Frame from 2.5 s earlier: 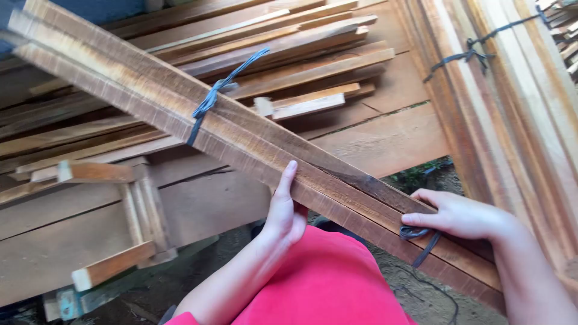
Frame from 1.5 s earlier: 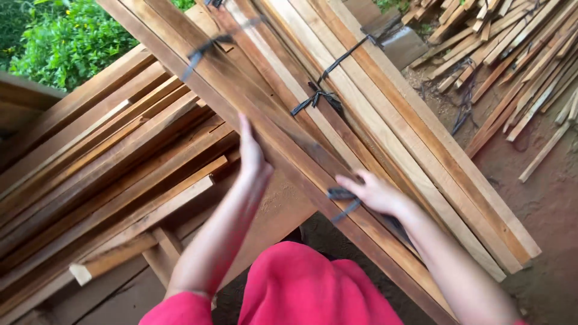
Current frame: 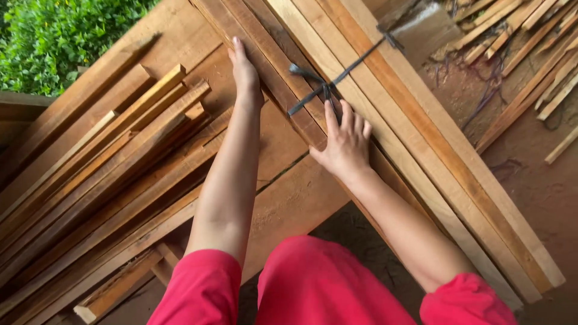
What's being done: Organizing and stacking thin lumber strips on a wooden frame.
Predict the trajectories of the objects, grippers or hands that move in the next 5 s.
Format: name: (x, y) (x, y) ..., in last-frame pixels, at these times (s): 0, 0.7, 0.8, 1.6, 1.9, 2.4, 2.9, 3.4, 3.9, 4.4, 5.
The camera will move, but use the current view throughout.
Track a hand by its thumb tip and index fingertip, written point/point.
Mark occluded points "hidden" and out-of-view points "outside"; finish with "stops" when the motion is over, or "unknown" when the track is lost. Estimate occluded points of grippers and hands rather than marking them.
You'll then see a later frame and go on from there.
tied bundle of wood strips: (284, 81) (298, 90) (303, 98) (295, 100) stops
golden-brown wood strip: (99, 144) (99, 144) (99, 144) (99, 144) (99, 144) (99, 144) (99, 144) (99, 144) (99, 144) (99, 144) (130, 172)
left hand: (236, 42)/(231, 48) (270, 56)/(228, 47) (324, 99)/(300, 69) (305, 248)/(296, 224) (255, 290)/(235, 274) outside outside outside outside (80, 298)/(59, 286) (62, 252)/(46, 245)
right hand: (310, 149)/(329, 101) (309, 160)/(349, 118) (313, 163)/(351, 122) (310, 266)/(331, 234) (275, 311)/(283, 278) outside (127, 305)/(125, 288) (132, 314)/(134, 295) (125, 313)/(134, 286) (98, 271)/(89, 238) (83, 220)/(81, 200)

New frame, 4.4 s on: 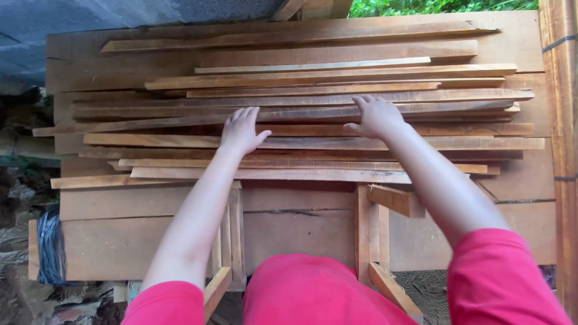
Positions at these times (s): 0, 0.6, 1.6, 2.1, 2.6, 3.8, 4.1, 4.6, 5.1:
golden-brown wood strip: (331, 77) (338, 79) (337, 211) (330, 230) (311, 203) (308, 241) (310, 263) (310, 268) (307, 272)
left hand: (267, 132)/(257, 108) (278, 88)/(266, 71) (301, 233)/(300, 203) (302, 246)/(302, 222) (301, 213)/(302, 196) (298, 242)/(294, 230) (297, 265)/(293, 251) (296, 266)/(292, 252) (297, 272)/(288, 260)
right hand: (345, 126)/(355, 99) (339, 83)/(351, 70) (326, 234)/(337, 209) (321, 252)/(329, 227) (317, 213)/(320, 198) (310, 249)/(316, 236) (309, 271)/(315, 255) (307, 275)/(316, 259) (309, 277)/(320, 262)

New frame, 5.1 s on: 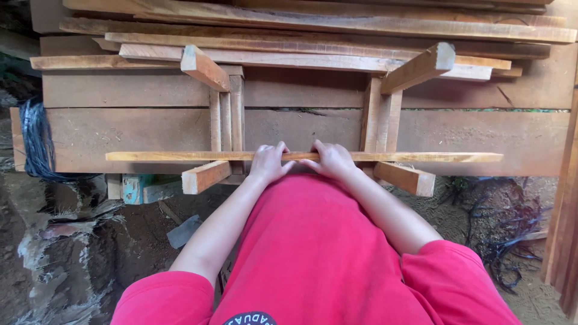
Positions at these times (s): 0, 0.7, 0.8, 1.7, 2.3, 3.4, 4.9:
pale wood strip with dark streak: (305, 61) (305, 61) (305, 61) (305, 61) (305, 61) outside outside
light yellow tapered wood strip: (307, 47) (307, 47) (307, 47) (307, 47) (307, 47) (307, 47) (308, 66)
left hand: (291, 165)/(284, 154) (289, 159)/(291, 145) (291, 159)/(291, 144) (297, 156)/(293, 146) (298, 136)/(294, 142) outside (271, 78)/(274, 58)
right hand: (305, 164)/(316, 153) (313, 156)/(324, 143) (315, 155)/(328, 146) (314, 154)/(326, 151) (317, 116)/(325, 114) outside (328, 75)/(329, 57)

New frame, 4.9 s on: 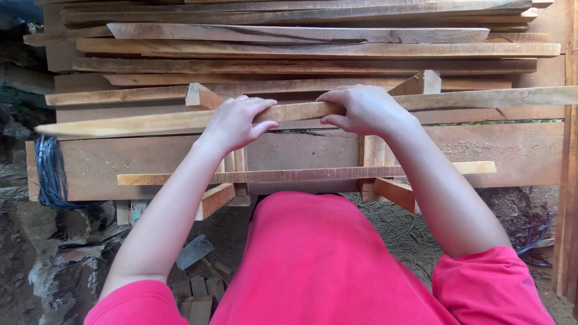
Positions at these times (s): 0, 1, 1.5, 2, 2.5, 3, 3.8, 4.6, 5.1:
light yellow tapered wood strip: (307, 111) (308, 123) (309, 135) (306, 161) stops
left hand: (271, 125)/(272, 104) (282, 134)/(284, 122) (293, 150)/(283, 130) (288, 177)/(280, 154) (287, 180)/(279, 161) (288, 181)/(281, 159) (288, 177)/(279, 160) (292, 177)/(280, 165) (290, 175)/(279, 166)
right hand: (328, 123)/(328, 103) (320, 132)/(320, 117) (312, 131)/(317, 130) (312, 160)/(313, 155) (309, 168)/(316, 162) (306, 169)/(313, 152) (305, 166)/(317, 161) (303, 173)/(323, 167) (304, 155)/(317, 157)

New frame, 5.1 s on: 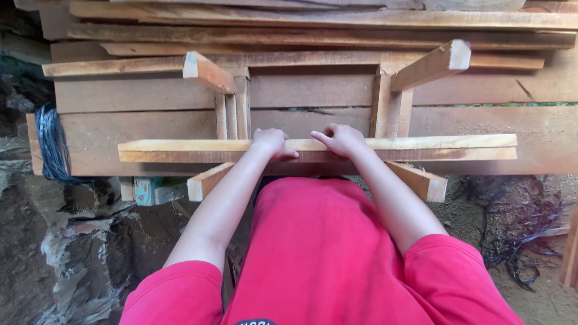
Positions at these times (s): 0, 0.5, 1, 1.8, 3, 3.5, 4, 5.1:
brown wood strip with pointed ends: hidden hidden outside outside (328, 87) (329, 93) (329, 104) (332, 124)
left hand: (298, 156)/(287, 148) (319, 4)/(319, 2) outside outside (279, 97)/(280, 81) (283, 105)/(284, 91) (308, 156)/(309, 141) (304, 160)/(309, 143)
right hand: (312, 135)/(325, 139) outside outside outside (341, 99)/(338, 86) (324, 103)/(329, 92) (321, 104)/(328, 101) (316, 128)/(327, 124)

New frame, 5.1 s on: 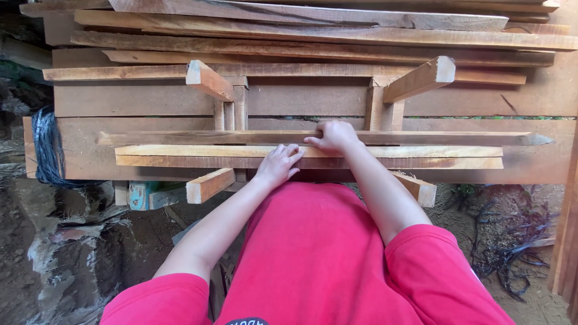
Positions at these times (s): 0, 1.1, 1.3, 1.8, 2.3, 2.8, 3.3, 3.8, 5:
long tan wood strip: (284, 70) (284, 70) (284, 70) (284, 70) (284, 70) (284, 70) (284, 70) (285, 66) (292, 99)
left hand: (296, 171)/(301, 155) (299, 169)/(304, 152) (298, 170)/(303, 153) (298, 170)/(303, 152) (300, 155)/(299, 139) (293, 143)/(287, 133) (282, 96)/(278, 86) (268, 83)/(266, 67) (285, 112)/(268, 95)
right hand: (308, 141)/(319, 136) (303, 142)/(322, 141) (302, 141)/(321, 140) (300, 143)/(321, 142) (302, 137)/(315, 136) (302, 139)/(316, 139) (320, 86)/(329, 75) (331, 77)/(330, 59) (339, 114)/(348, 91)

